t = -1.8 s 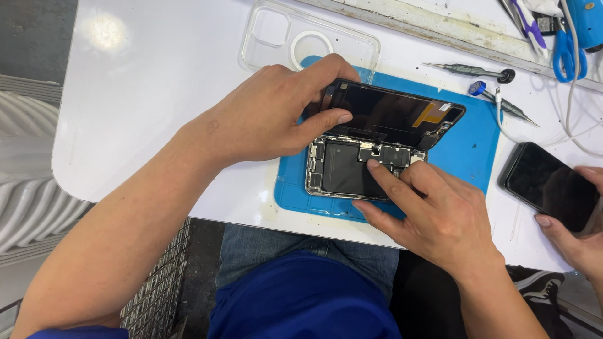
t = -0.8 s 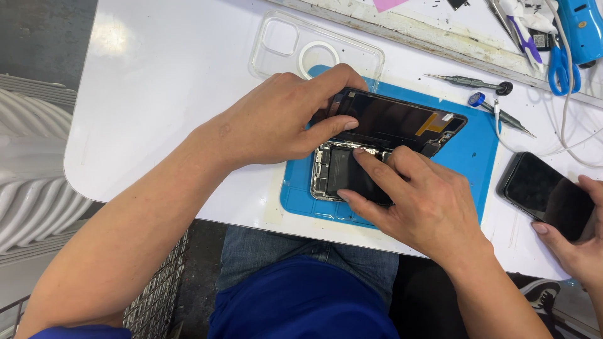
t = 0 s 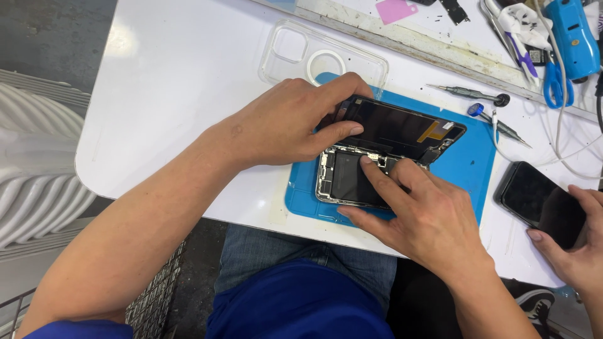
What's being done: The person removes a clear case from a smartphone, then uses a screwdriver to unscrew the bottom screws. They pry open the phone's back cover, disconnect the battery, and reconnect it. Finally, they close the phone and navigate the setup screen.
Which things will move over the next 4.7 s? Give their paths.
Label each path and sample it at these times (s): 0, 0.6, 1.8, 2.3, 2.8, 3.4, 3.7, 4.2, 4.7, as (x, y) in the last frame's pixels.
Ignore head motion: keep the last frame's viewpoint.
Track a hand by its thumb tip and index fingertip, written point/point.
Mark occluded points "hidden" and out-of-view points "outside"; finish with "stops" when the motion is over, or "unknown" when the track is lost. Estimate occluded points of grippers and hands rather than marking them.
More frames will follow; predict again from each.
smartphone under repair with lift-up screen: (377, 170) (381, 170) (415, 174) (411, 168) (388, 174) (437, 88) (400, 41) (393, 49) (389, 68)
left hand: (357, 128)/(365, 105) (358, 132)/(367, 103) (377, 198)/(413, 149) (398, 203)/(428, 135) (385, 205)/(416, 146) (485, 101)/(457, 4) outside outside outside/(465, 6)
right hand: (344, 208)/(368, 165) (525, 211)/(530, 191) (499, 75)/(506, 76) unknown

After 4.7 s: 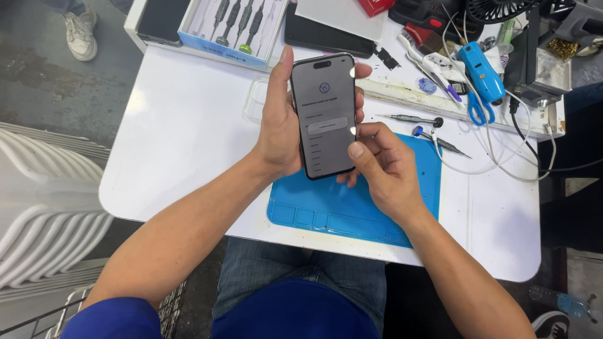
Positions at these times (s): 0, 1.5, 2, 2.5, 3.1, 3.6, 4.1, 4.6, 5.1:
smartphone under repair with lift-up screen: (325, 117) (360, 163) (361, 160) (319, 115) (310, 104) (316, 110) (324, 110) (347, 98) (349, 100)
left hand: (287, 53)/(366, 72) (356, 101)/(395, 143) (353, 105)/(404, 150) (282, 40)/(358, 77) (255, 42)/(338, 59) (267, 62)/(344, 71) (274, 65)/(341, 62) (328, 59)/(341, 30) (313, 57)/(336, 30)
right hand: (354, 146)/(347, 138) (372, 132)/(386, 122) (366, 130)/(388, 120) (353, 148)/(370, 135) (312, 171)/(354, 118) (313, 169)/(353, 126) (320, 166)/(350, 114) (342, 150)/(379, 94) (342, 152)/(380, 96)

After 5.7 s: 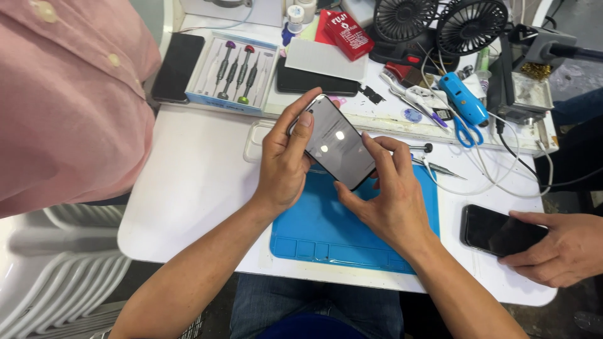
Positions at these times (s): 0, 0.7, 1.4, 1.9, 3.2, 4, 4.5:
smartphone under repair with lift-up screen: (334, 142) (329, 145) (322, 165) (343, 190) (341, 190) (314, 163) (313, 163)
left hand: (307, 117)/(318, 89) (269, 112)/(316, 87) (279, 110)/(350, 100) (320, 137)/(369, 189) (321, 133)/(382, 156) (272, 104)/(347, 104) (272, 105)/(349, 116)
right hand: (338, 186)/(363, 136) (334, 191)/(359, 141) (342, 199)/(363, 162) (339, 223)/(360, 158) (328, 218)/(346, 161) (317, 239)/(346, 161) (316, 225)/(345, 159)

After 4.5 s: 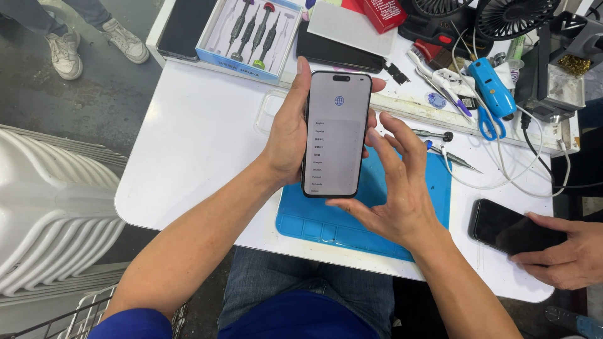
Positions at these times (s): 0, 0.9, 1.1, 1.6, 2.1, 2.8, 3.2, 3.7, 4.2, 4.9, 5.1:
smartphone under repair with lift-up screen: (336, 135) (345, 144) (345, 144) (343, 143) (343, 142) (343, 139) (346, 141) (346, 140) (337, 135) (350, 158) (354, 156)
left hand: (299, 63)/(382, 86) (320, 72)/(395, 102) (319, 73)/(394, 102) (316, 70)/(394, 98) (316, 68)/(393, 97) (314, 67)/(393, 94) (317, 66)/(395, 95) (315, 64)/(395, 100) (304, 55)/(388, 93) (355, 89)/(383, 141) (354, 86)/(391, 142)
right hand: (327, 203)/(372, 134) (341, 197)/(365, 142) (331, 199)/(350, 145) (349, 195)/(372, 142) (343, 200)/(360, 157) (343, 200)/(376, 139) (351, 194)/(389, 130) (352, 191)/(394, 129) (325, 205)/(371, 131) (327, 215)/(388, 122) (328, 213)/(395, 121)

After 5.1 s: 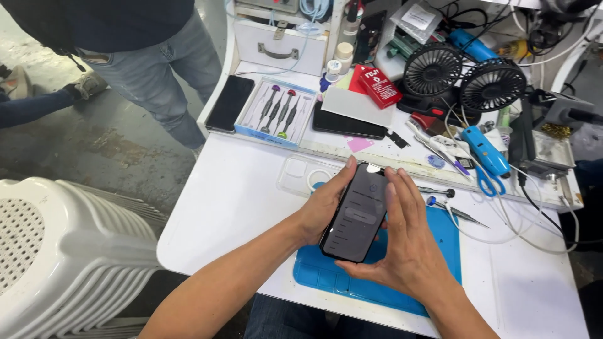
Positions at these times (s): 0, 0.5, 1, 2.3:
smartphone under repair with lift-up screen: (357, 213) (367, 207) (370, 208) (361, 207)
left hand: (354, 158)/(388, 201) (358, 162)/(398, 196) stops
right hand: (338, 264)/(386, 186) (340, 257)/(400, 185) (339, 259)/(402, 185) (335, 262)/(396, 185)

